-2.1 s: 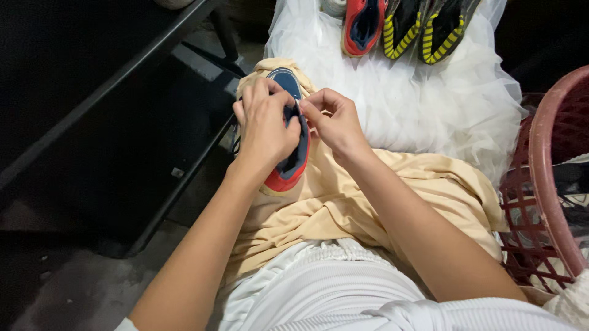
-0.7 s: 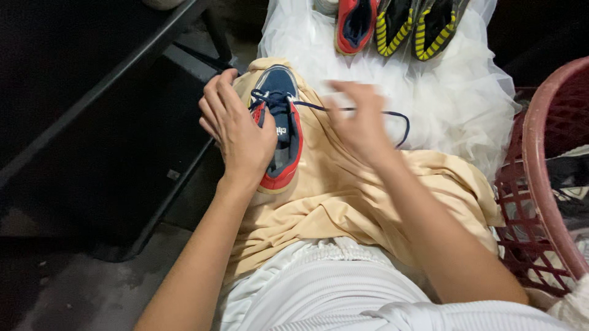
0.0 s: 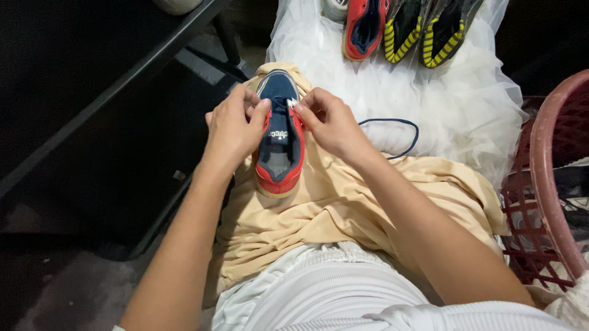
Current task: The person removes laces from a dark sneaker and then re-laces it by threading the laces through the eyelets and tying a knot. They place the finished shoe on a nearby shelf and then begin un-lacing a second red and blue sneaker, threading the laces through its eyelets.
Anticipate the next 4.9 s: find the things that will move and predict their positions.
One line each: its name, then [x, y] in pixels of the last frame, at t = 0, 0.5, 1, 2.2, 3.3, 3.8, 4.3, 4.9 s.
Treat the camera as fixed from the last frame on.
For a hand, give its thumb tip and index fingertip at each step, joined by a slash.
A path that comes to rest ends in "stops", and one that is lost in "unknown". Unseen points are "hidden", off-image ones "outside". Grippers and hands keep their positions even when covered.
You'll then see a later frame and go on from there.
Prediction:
red and blue sneaker: [279, 133] [276, 132] [279, 130] [279, 125] [283, 121] [288, 129] [278, 134] [281, 133]
navy shoelace: [283, 104] [282, 106] [291, 105] [393, 96] [385, 154] [328, 132] [272, 109] [274, 112]
left hand: [267, 103]/[255, 103] [240, 97]/[241, 109] [260, 101]/[249, 102] [348, 88]/[348, 90] [365, 115]/[361, 109] [291, 121]/[273, 104] [262, 115]/[257, 113] [271, 113]/[266, 118]
right hand: [298, 109]/[303, 113] [310, 111]/[309, 115] [304, 116]/[303, 116] [437, 98]/[430, 93] [431, 111]/[422, 107] [317, 108]/[315, 102] [281, 122]/[279, 116] [280, 117]/[280, 111]

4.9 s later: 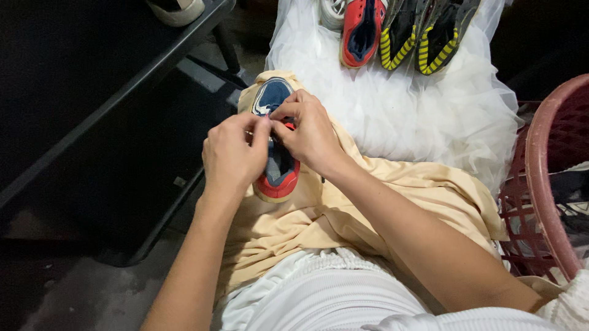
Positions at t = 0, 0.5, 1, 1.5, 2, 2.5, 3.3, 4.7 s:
navy shoelace: [268, 120] [274, 118] [278, 111] [249, 116] [255, 119] [269, 114] [270, 115] [281, 117]
left hand: [265, 121]/[260, 125] [251, 110]/[248, 114] [211, 96]/[219, 99] [172, 112]/[182, 122] [231, 130]/[222, 135] [257, 118]/[243, 118] [250, 117]/[248, 123] [276, 113]/[282, 117]
right hand: [274, 124]/[274, 119] [275, 135]/[293, 121] [293, 143]/[298, 142] [303, 141]/[301, 138] [301, 141]/[301, 142] [296, 141]/[300, 136] [297, 132]/[300, 131] [288, 133]/[284, 124]

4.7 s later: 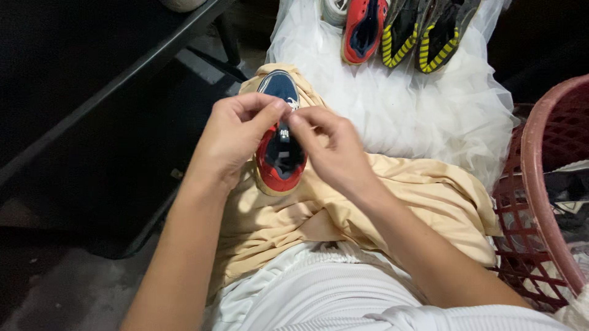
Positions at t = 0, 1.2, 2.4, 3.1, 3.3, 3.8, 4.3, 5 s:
navy shoelace: [285, 109] [308, 109] [297, 100] [290, 115] [288, 114] [291, 114] [298, 111] [329, 110]
left hand: [281, 104]/[286, 109] [227, 104]/[210, 101] [296, 102]/[297, 102] [288, 114]/[281, 113] [287, 117]/[280, 117] [288, 119]/[281, 118] [297, 118]/[292, 115] [274, 121]/[245, 86]
right hand: [292, 125]/[288, 116] [352, 107]/[343, 116] [301, 104]/[308, 110] [296, 126]/[299, 118] [300, 125]/[295, 121] [305, 124]/[294, 119] [306, 111]/[301, 118] [437, 111]/[431, 111]

